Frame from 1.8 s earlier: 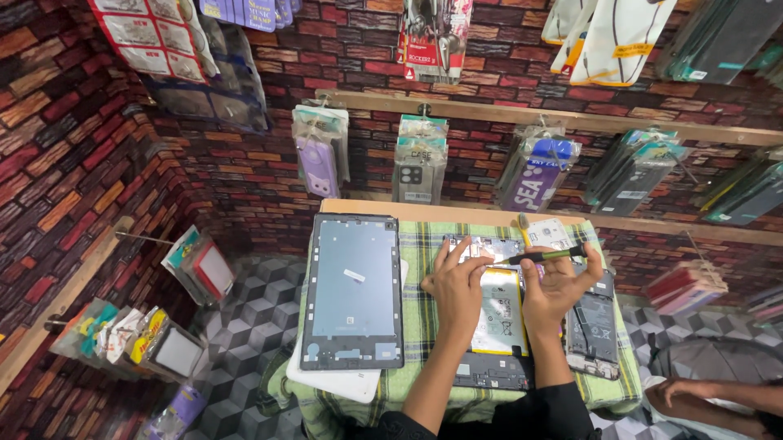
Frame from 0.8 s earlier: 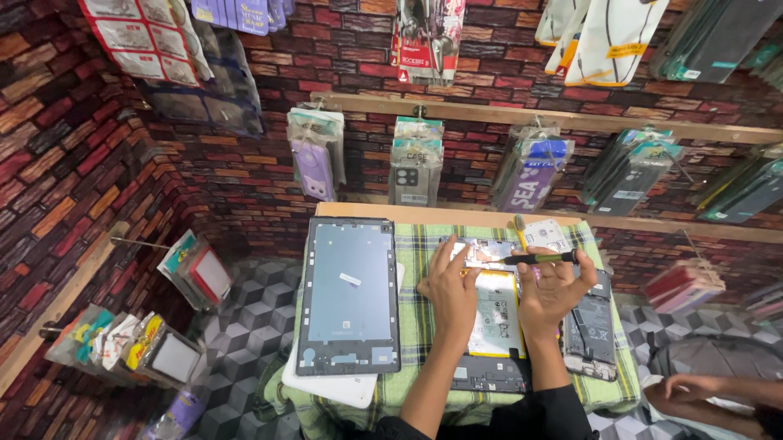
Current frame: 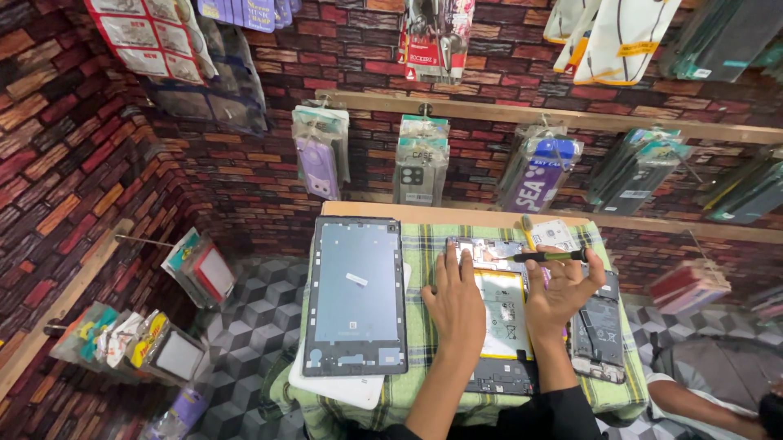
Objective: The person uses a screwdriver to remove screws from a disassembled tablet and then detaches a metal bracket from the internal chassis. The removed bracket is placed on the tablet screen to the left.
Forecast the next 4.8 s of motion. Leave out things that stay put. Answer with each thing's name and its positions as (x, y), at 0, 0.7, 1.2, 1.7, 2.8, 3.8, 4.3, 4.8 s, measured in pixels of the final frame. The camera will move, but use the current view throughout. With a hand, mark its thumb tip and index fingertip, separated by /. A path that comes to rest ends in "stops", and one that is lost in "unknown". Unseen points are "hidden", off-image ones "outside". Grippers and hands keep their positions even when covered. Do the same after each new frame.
black and green precision screwdriver: (543, 255) (540, 240) (524, 229) (516, 230) (514, 226) (513, 232) (512, 231) (518, 228)
right hand: (529, 262)/(583, 250) (527, 248)/(581, 231) (512, 236)/(555, 215) (508, 237)/(545, 213) (506, 231)/(540, 210) (502, 237)/(539, 219) (503, 237)/(540, 216) (507, 237)/(546, 217)

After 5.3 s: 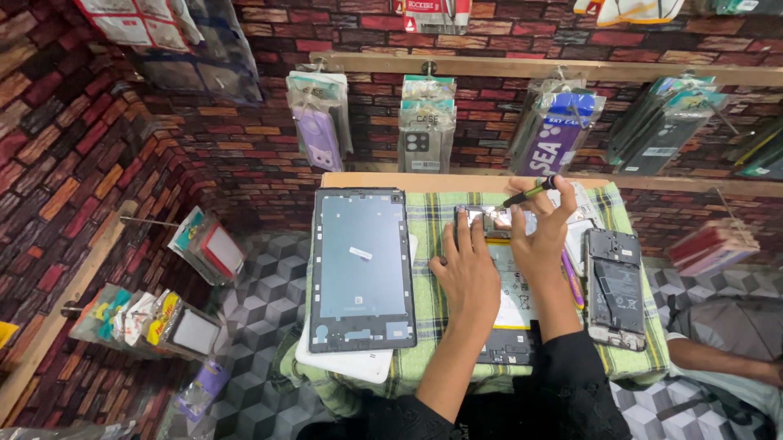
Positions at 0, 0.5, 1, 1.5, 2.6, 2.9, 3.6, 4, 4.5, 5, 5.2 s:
black and green precision screwdriver: (526, 194) (523, 196) (527, 197) (531, 200) (439, 288) (438, 287) (569, 233) (564, 238) stops
left hand: (481, 256)/(473, 220) (483, 259)/(474, 223) (482, 261)/(473, 224) (483, 257)/(474, 221) (499, 246)/(474, 214) (494, 253)/(477, 220) (486, 244)/(488, 237) (502, 244)/(498, 236) (496, 242)/(493, 238) stops
right hand: (514, 206)/(555, 179) (512, 203)/(549, 179) (510, 202)/(555, 180) (512, 205)/(562, 188) (425, 298)/(453, 272) (422, 300)/(447, 269) (555, 232)/(632, 241) (545, 237)/(622, 238) stops

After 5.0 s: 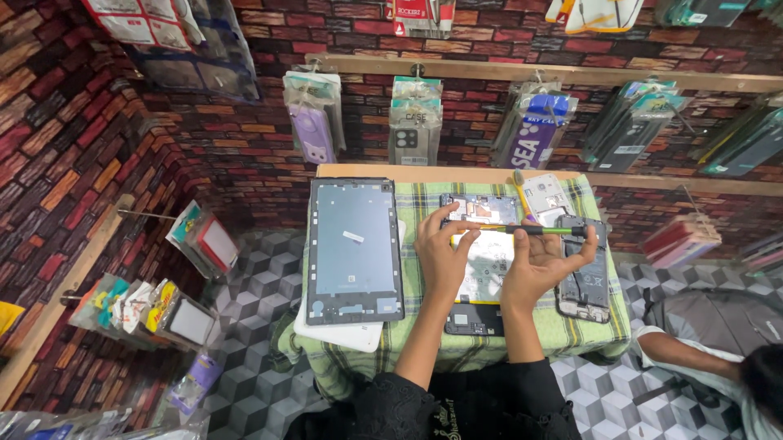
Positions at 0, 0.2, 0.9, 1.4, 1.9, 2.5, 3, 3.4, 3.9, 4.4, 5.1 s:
black and green precision screwdriver: (540, 230) (539, 230) (548, 233) (516, 182) (515, 190) (507, 189) (499, 173) stops
left hand: (479, 234)/(476, 230) (480, 234)/(476, 230) (472, 241)/(462, 214) (481, 240)/(469, 211) (480, 246)/(470, 216) (478, 246)/(468, 215) (479, 243)/(468, 213) (480, 243)/(469, 214) (479, 241)/(470, 213) (479, 241)/(469, 214) (470, 236)/(451, 207)
right hand: (519, 230)/(591, 226) (520, 231)/(590, 226) (531, 230)/(601, 234) (501, 186)/(551, 164) (497, 195)/(541, 175) (493, 195)/(533, 173) (492, 184)/(522, 144) (487, 180)/(516, 144) (487, 186)/(522, 151) (488, 175)/(522, 143) (487, 177)/(515, 144)

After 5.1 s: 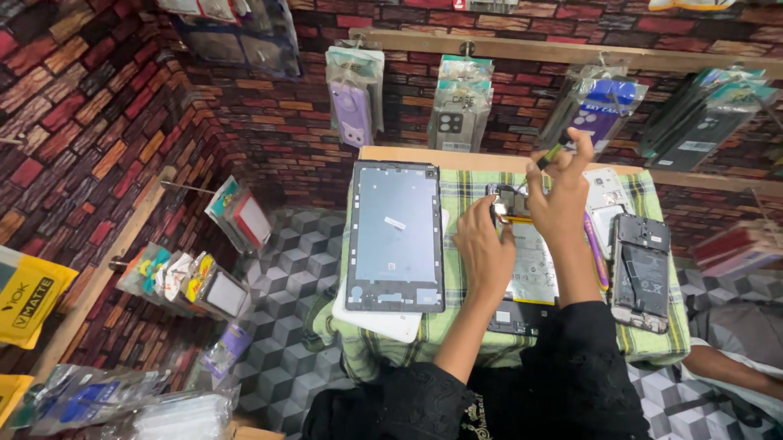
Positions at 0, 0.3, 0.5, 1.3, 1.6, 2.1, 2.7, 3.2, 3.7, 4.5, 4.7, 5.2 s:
black and green precision screwdriver: (543, 163) (544, 170) (543, 168) (456, 255) (462, 266) (460, 271) (575, 210) (571, 217) (571, 216) (568, 219) stops
left hand: (508, 229)/(491, 197) (502, 229)/(493, 201) (499, 227)/(492, 202) (506, 223)/(495, 200) (494, 227)/(484, 199) (503, 230)/(497, 198) (501, 219)/(496, 205) (508, 221)/(506, 218) stops
right hand: (533, 167)/(569, 134) (535, 172)/(579, 140) (534, 174)/(579, 142) (444, 273)/(480, 231) (456, 286)/(479, 244) (453, 285)/(475, 249) (558, 211)/(637, 210) (549, 217)/(624, 217) (548, 217)/(622, 218) (543, 219)/(615, 222) stops

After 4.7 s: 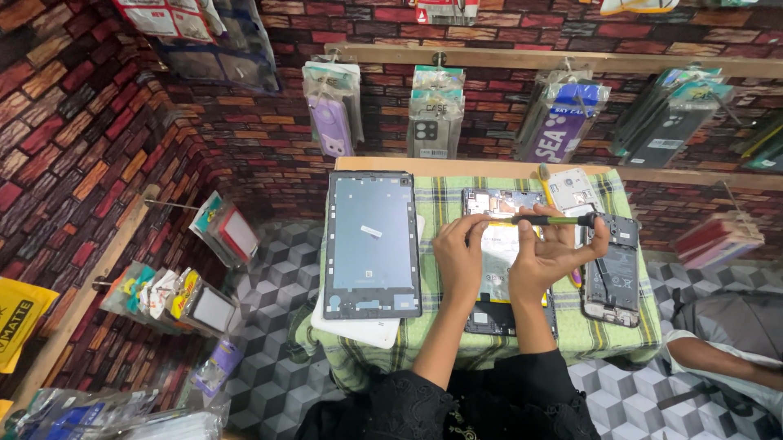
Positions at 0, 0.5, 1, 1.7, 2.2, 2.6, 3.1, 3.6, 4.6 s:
black and green precision screwdriver: (544, 220) (544, 221) (542, 221) (542, 221) (540, 222) (542, 222) (523, 188) (515, 191) (511, 187)
left hand: (485, 221)/(486, 220) (484, 222)/(487, 220) (484, 220)/(485, 219) (481, 220)/(484, 219) (481, 221)/(484, 219) (478, 230)/(467, 205) stops
right hand: (523, 221)/(589, 220) (520, 222)/(585, 223) (521, 224)/(585, 220) (522, 223)/(588, 220) (519, 225)/(584, 219) (522, 224)/(590, 219) (504, 198)/(554, 173) (497, 199)/(539, 177) (499, 198)/(537, 175)

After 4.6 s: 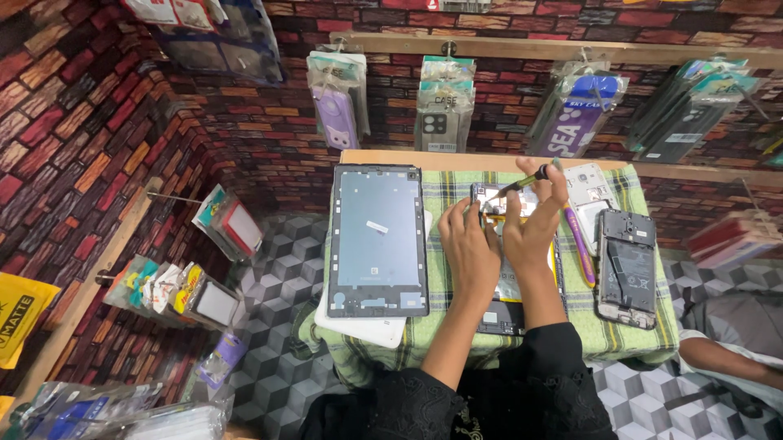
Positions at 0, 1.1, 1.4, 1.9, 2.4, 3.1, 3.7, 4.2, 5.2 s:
left hand: (488, 227)/(475, 205) (488, 227)/(475, 205) (488, 227)/(475, 206) (488, 228)/(475, 206) (483, 226)/(472, 202) (482, 225)/(478, 207) (484, 226)/(480, 207) (418, 297)/(415, 281) (464, 279)/(464, 275)

